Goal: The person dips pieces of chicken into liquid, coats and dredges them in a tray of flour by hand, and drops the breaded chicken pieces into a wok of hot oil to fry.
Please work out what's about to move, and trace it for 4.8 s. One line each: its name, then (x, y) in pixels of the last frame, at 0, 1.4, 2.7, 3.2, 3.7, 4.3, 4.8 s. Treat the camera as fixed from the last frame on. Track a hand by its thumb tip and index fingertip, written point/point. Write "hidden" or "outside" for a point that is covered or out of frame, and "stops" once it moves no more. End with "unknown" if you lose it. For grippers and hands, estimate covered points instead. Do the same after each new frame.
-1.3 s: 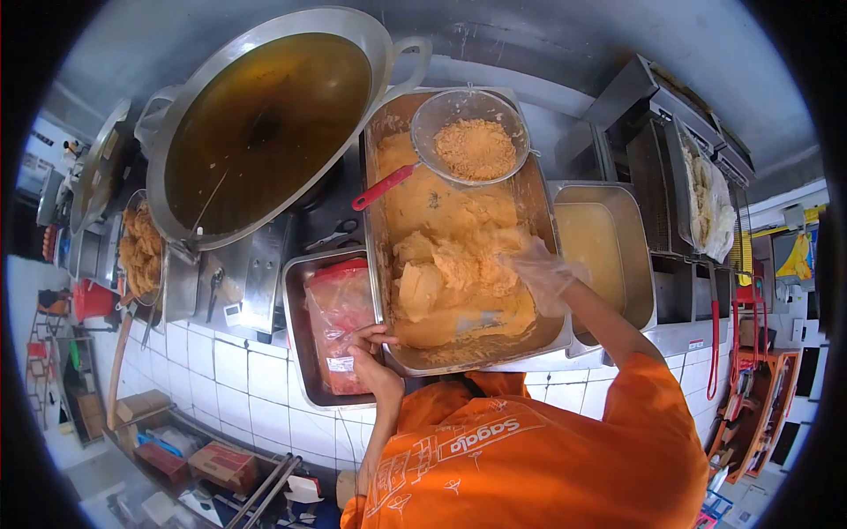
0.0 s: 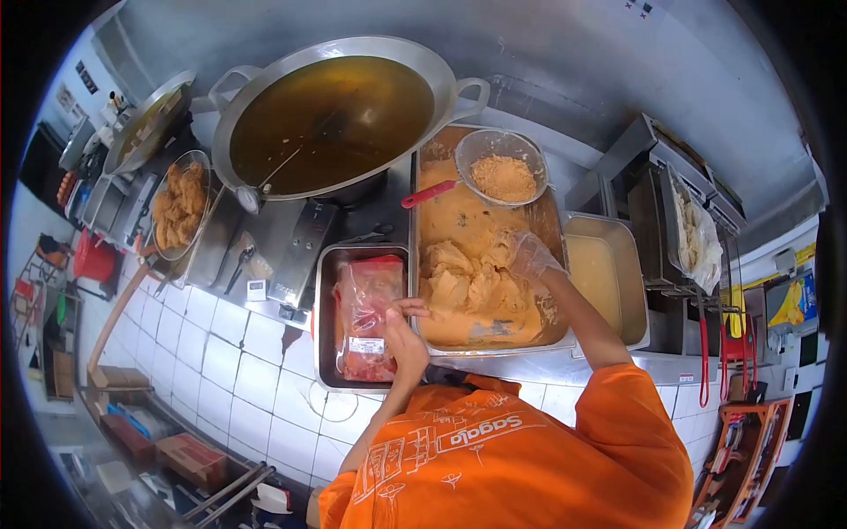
breaded chicken pieces: (492, 280) (495, 283) (470, 324) (493, 310) (529, 194) (342, 120) (331, 146)
left hand: (389, 307)/(420, 305) (393, 309)/(419, 307) (393, 309)/(419, 304) (382, 310)/(415, 303) (312, 331)/(353, 315) (272, 391)/(304, 365) (280, 367)/(318, 343)
right hand: (502, 259)/(499, 245) (516, 286)/(505, 263) (493, 333)/(471, 312) (493, 306)/(482, 286) (542, 185)/(531, 159) (363, 110)/(346, 107) (492, 110)/(482, 101)

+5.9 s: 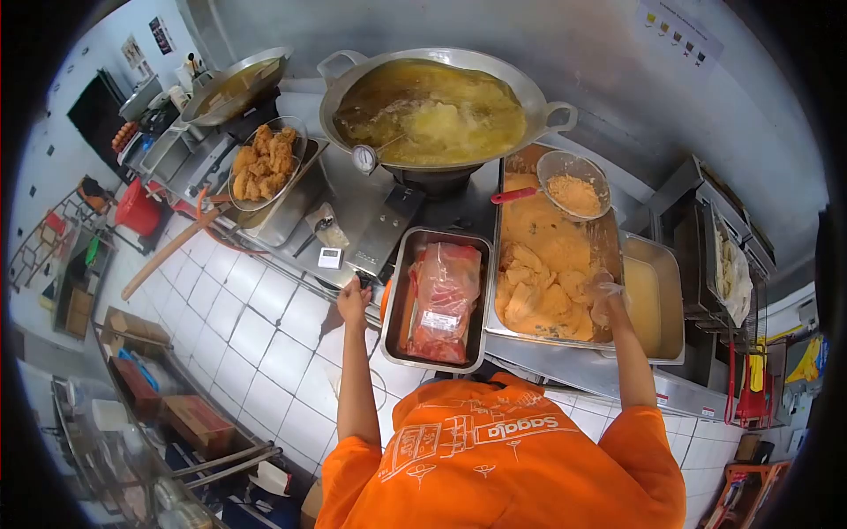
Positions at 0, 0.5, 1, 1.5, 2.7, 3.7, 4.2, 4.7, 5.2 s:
breaded chicken pieces: (524, 296) (524, 296) (524, 296) (511, 293) (565, 73) hidden hidden hidden hidden
left hand: (356, 276)/(358, 281) (356, 276)/(355, 278) (353, 275)/(353, 278) (341, 297)/(343, 298) (391, 408)/(393, 411) (383, 416)/(386, 416) (386, 422)/(388, 422) (391, 426)/(393, 426) (396, 435)/(398, 436)
right hand: (588, 298)/(583, 292) (589, 281)/(589, 276) (589, 254)/(593, 255) (513, 312)/(507, 293) (578, 63)/(572, 57) (577, 272)/(576, 263) (564, 329)/(563, 319) (567, 265)/(570, 259) (528, 261)/(533, 256)

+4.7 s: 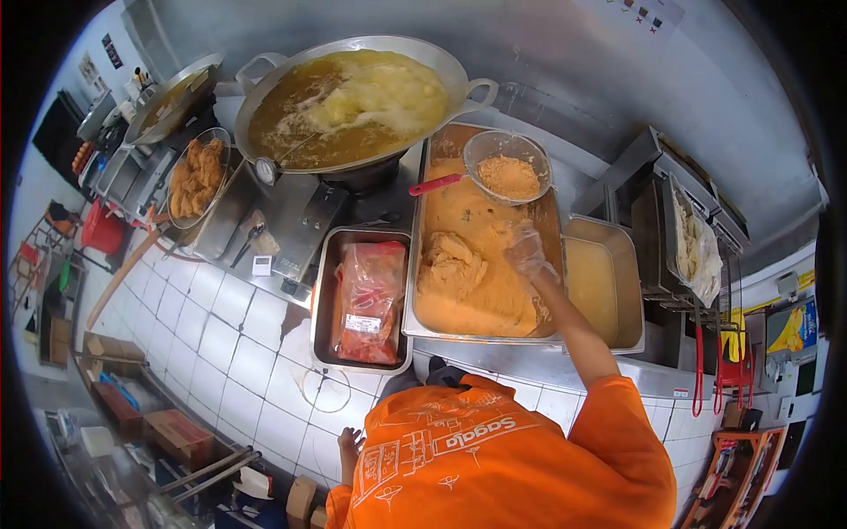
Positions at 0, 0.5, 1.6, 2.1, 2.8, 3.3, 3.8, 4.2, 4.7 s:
breaded chicken pieces: (454, 263) (452, 253) (489, 118) (268, 114) (244, 133) hidden hidden hidden hidden
left hand: (347, 424)/(352, 423) (351, 433)/(356, 433) (351, 427)/(356, 427) (364, 443)/(370, 443) (359, 438)/(362, 438) (357, 443)/(362, 448) (354, 440)/(359, 445) (354, 442)/(356, 446) (358, 422)/(355, 426)
right hand: (504, 252)/(508, 246) (462, 250)/(468, 244) (499, 99)/(492, 87) (269, 102)/(279, 101) (500, 123)/(511, 129) (588, 227)/(588, 230) (536, 238)/(538, 235) (483, 272)/(485, 267) (477, 267)/(478, 262)

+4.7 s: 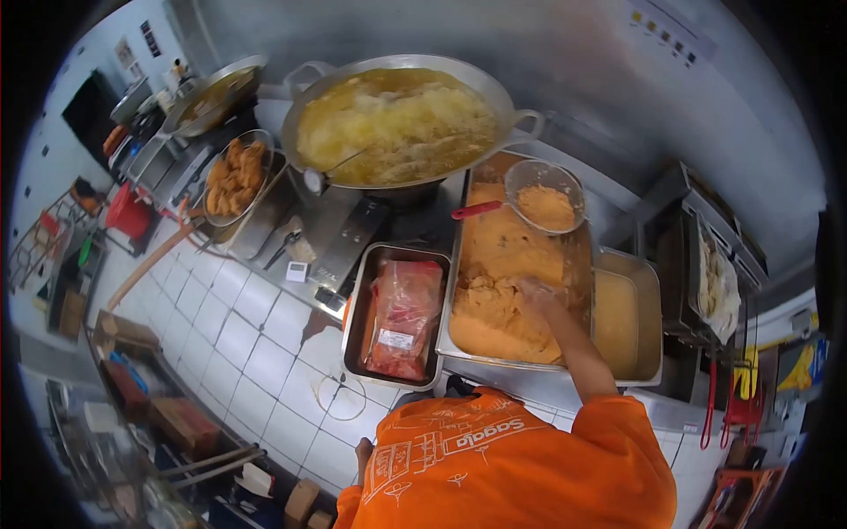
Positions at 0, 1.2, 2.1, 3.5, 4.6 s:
breaded chicken pieces: (495, 294) (488, 304) (536, 297) (405, 153) hidden
left hand: (374, 432)/(369, 437) (381, 435)/(375, 439) (392, 451)/(396, 452) (354, 438)/(355, 438) (388, 468)/(393, 467)
right hand: (507, 292)/(508, 287) (497, 314)/(497, 300) (545, 302)/(539, 288) (507, 146)/(500, 136) (521, 276)/(527, 270)

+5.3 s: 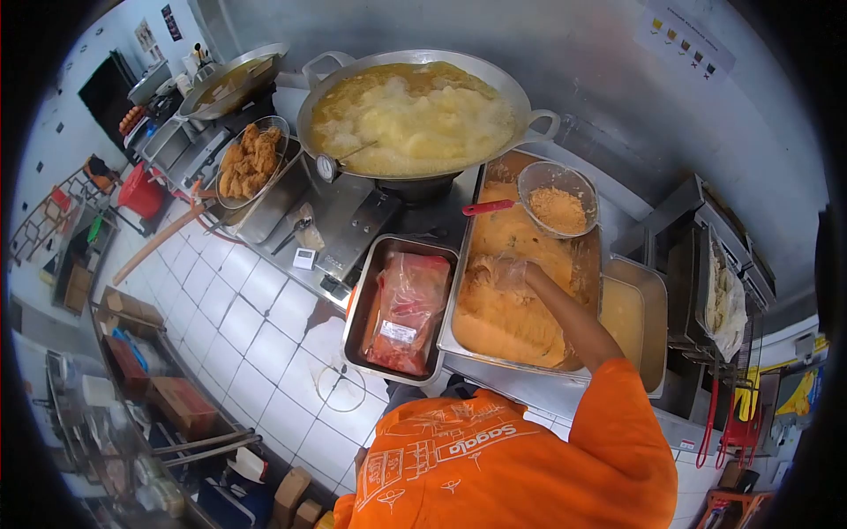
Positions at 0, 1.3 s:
breaded chicken pieces: (487, 275) (547, 170)
left hand: (363, 442)/(369, 442) (350, 423)/(358, 426)
right hand: (501, 289)/(502, 281) (576, 141)/(558, 125)

